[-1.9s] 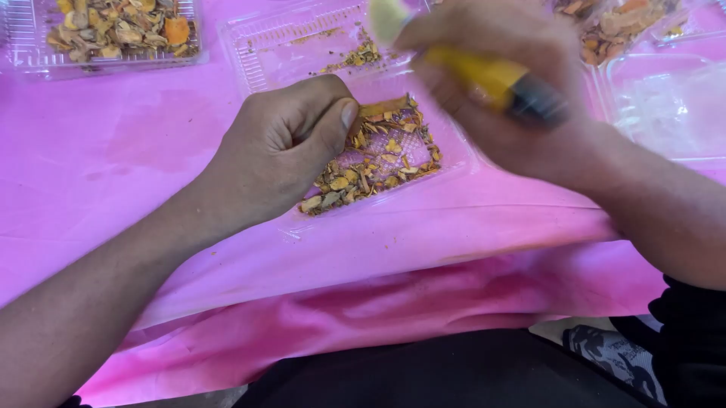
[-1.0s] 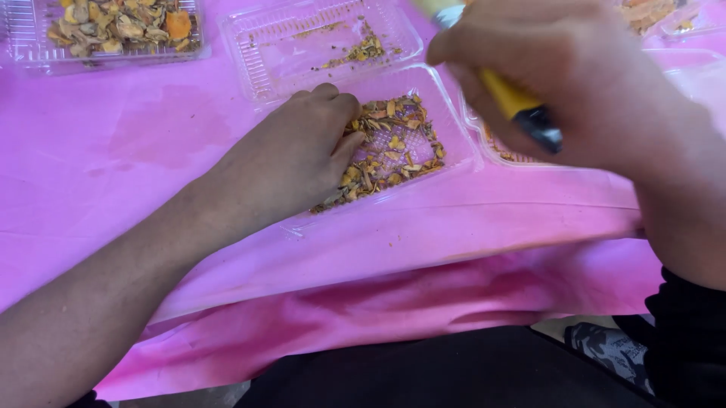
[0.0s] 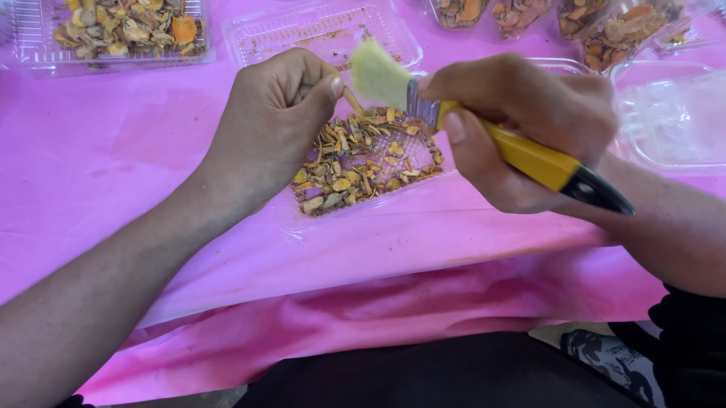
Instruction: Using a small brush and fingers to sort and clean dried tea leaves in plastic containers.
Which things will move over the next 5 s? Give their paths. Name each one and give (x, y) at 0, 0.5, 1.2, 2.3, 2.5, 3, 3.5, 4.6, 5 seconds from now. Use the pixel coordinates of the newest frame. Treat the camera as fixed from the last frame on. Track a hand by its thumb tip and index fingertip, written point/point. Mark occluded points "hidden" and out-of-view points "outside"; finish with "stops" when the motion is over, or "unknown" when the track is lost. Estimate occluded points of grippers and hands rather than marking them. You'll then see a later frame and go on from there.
yellow-handled paintbrush: (482, 131) (427, 100) (468, 113) (570, 47) (580, 42) (445, 111) (437, 117) (430, 123) (412, 127)
thin tan dried stick: (352, 101) (357, 101) (366, 89) (495, 44) hidden hidden hidden hidden hidden
left hand: (341, 80)/(332, 106) (346, 80)/(334, 113) (354, 95)/(339, 124) (355, 124)/(356, 126) (352, 145)/(337, 141) (357, 145)/(346, 134) (385, 155)/(386, 135) (382, 177)/(365, 187) (364, 163)/(356, 175)
right hand: (451, 111)/(428, 98) (396, 130)/(382, 98) (446, 99)/(426, 73) (508, 40)/(504, 42) (524, 38)/(512, 39) (414, 108)/(397, 112) (390, 124)/(393, 142) (409, 138)/(395, 144) (408, 154)/(404, 164)

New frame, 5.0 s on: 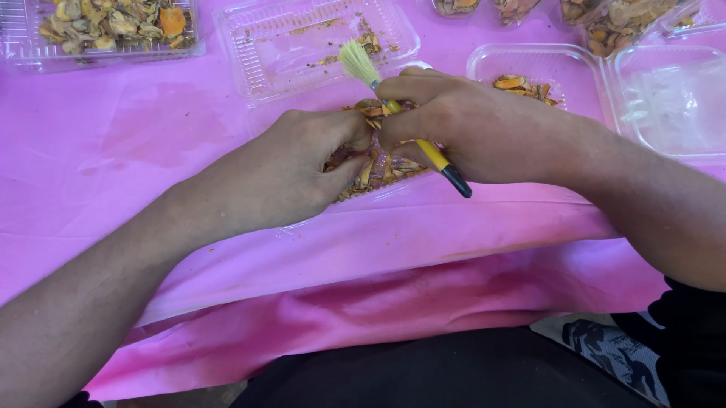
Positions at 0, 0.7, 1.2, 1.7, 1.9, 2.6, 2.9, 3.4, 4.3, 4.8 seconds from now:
yellow-handled paintbrush: (406, 120) (427, 109) (519, 71) (429, 97) (408, 121) (390, 134) (398, 129) (420, 121) (471, 135) (529, 91)
small brown dried chip: hidden (372, 124) (349, 111) (355, 118) (366, 123) hidden hidden hidden hidden hidden
yellow-brown dried slice: hidden hidden hidden hidden hidden hidden hidden (375, 136) (351, 114) (360, 119)
left hand: (357, 159)/(350, 171) (364, 139)/(344, 156) (342, 119)/(339, 139) (351, 127)/(346, 145) (365, 131)/(336, 157) (348, 164)/(338, 168) (354, 158)/(346, 168) (365, 130)/(341, 152) (339, 109)/(325, 132) (343, 114)/(333, 139)
right hand: (403, 148)/(399, 158) (406, 105)/(396, 107) (475, 65)/(449, 70) (399, 103)/(379, 88) (376, 142)/(368, 126) (377, 165)/(355, 163) (391, 148)/(371, 159) (379, 148)/(384, 142) (438, 121)/(407, 125) (458, 65)/(429, 79)

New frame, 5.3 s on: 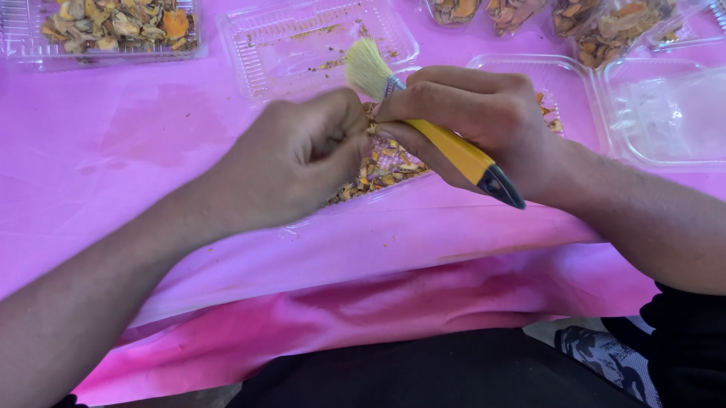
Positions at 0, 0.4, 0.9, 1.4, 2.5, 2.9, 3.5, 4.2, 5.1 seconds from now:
yellow-handled paintbrush: (429, 127) (486, 138) (491, 122) (498, 120) (413, 117) (418, 123) (472, 145) (403, 111) (481, 137)
small yellow dried chip: hidden hidden hidden hidden (375, 130) (375, 137) (342, 96) (366, 124) (376, 121)
left hand: (365, 141)/(345, 155) (349, 108)/(327, 134) (350, 113)/(338, 133) (370, 145)/(366, 146) (370, 129)/(361, 142) (367, 138)/(362, 151) (336, 95)/(325, 120) (356, 118)/(358, 132) (340, 90)/(329, 125)
right hand: (385, 129)/(378, 123) (434, 116)/(413, 88) (435, 105)/(409, 99) (437, 102)/(460, 122) (365, 148)/(374, 132) (371, 150)/(394, 144) (453, 128)/(425, 120) (377, 125)/(369, 117) (451, 114)/(417, 108)

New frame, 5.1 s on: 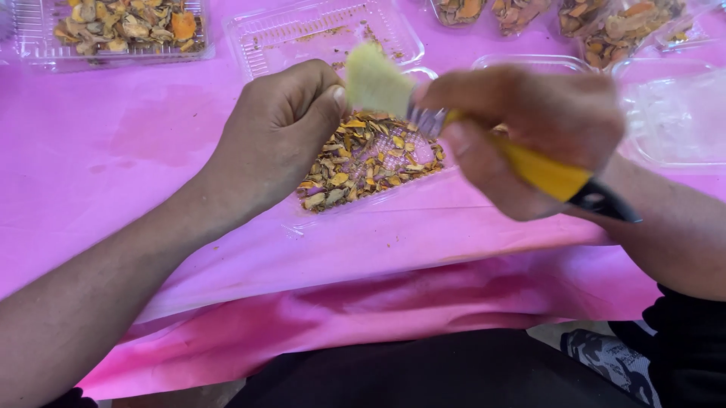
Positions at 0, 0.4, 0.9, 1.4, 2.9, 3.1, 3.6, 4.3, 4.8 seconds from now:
yellow-handled paintbrush: (485, 138) (430, 114) (527, 51) (419, 113) (478, 108) (474, 152) (451, 94) (434, 126) (410, 93)
curved yellow dried sliver: hidden hidden hidden (365, 115) (347, 83) (347, 85) (359, 102) hidden hidden
left hand: (345, 91)/(334, 126) (377, 124)/(353, 156) (347, 114)/(353, 115) (351, 125)/(349, 144) (342, 89)/(316, 116) (339, 99)/(320, 119) (350, 112)/(336, 129) (361, 140)/(361, 139) (342, 132)/(333, 148)
right hand: (455, 115)/(421, 109) (396, 121)/(391, 104) (498, 47)/(479, 49) (412, 117)/(381, 115) (438, 93)/(423, 80) (432, 115)/(413, 129) (414, 90)/(404, 82) (396, 126)/(390, 128) (416, 110)/(368, 100)

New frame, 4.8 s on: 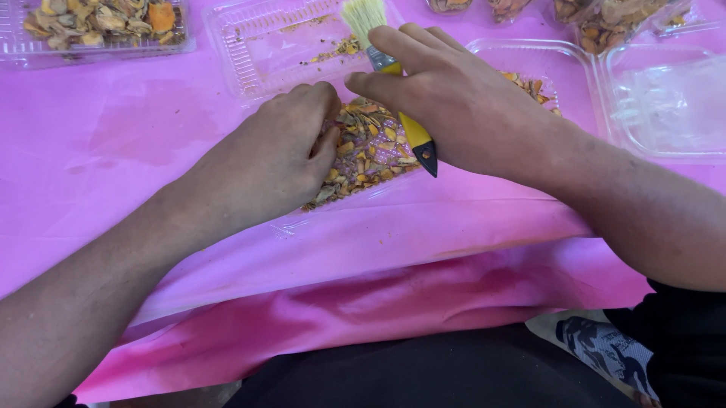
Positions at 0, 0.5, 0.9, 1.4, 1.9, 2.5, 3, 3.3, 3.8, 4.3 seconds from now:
yellow-handled paintbrush: (399, 86) (404, 83) (433, 67) (418, 108) (430, 82) (436, 93) (471, 120) (468, 127) (409, 97) (424, 115)
left hand: (330, 128)/(322, 145) (333, 128)/(326, 147) (353, 110)/(336, 131) (357, 119)/(344, 128) (359, 128)/(344, 141) (355, 128)/(356, 130) (329, 109)/(313, 119) (330, 108)/(314, 118) (346, 110)/(330, 132) (352, 118)/(336, 142)
right hand: (406, 104)/(356, 94) (381, 104)/(380, 114) (383, 82)/(387, 88) (368, 119)/(368, 124) (381, 87)/(369, 97) (375, 105)/(375, 110) (414, 101)/(406, 103) (418, 100)/(410, 102) (366, 117)/(364, 96) (368, 118)/(360, 113)

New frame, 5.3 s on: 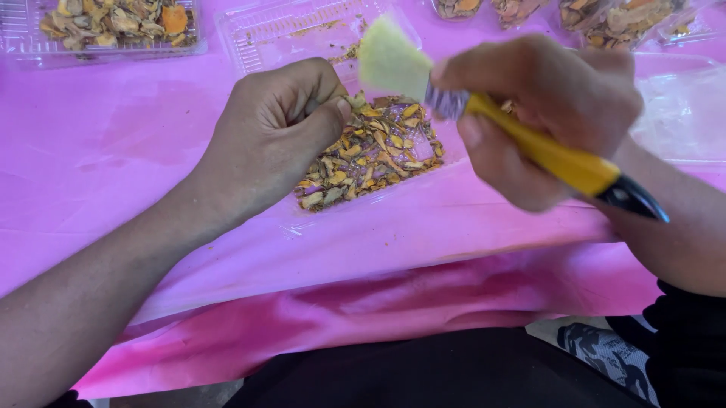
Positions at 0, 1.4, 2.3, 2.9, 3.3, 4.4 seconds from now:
yellow-handled paintbrush: (499, 118) (416, 126) (431, 109) (416, 113) (463, 157) (491, 101)
thin dark dried sliver: hidden hidden (378, 122) (370, 113) (349, 76) (354, 81)
left hand: (341, 107)/(321, 131) (327, 138)/(315, 135) (372, 120)/(357, 136) (362, 112)/(348, 135) (341, 83)/(308, 118) (341, 86)/(300, 110)
right hand: (478, 107)/(442, 89) (416, 125)/(393, 129) (387, 116)/(392, 118) (411, 100)/(402, 119) (442, 136)/(408, 133) (451, 83)/(417, 85)

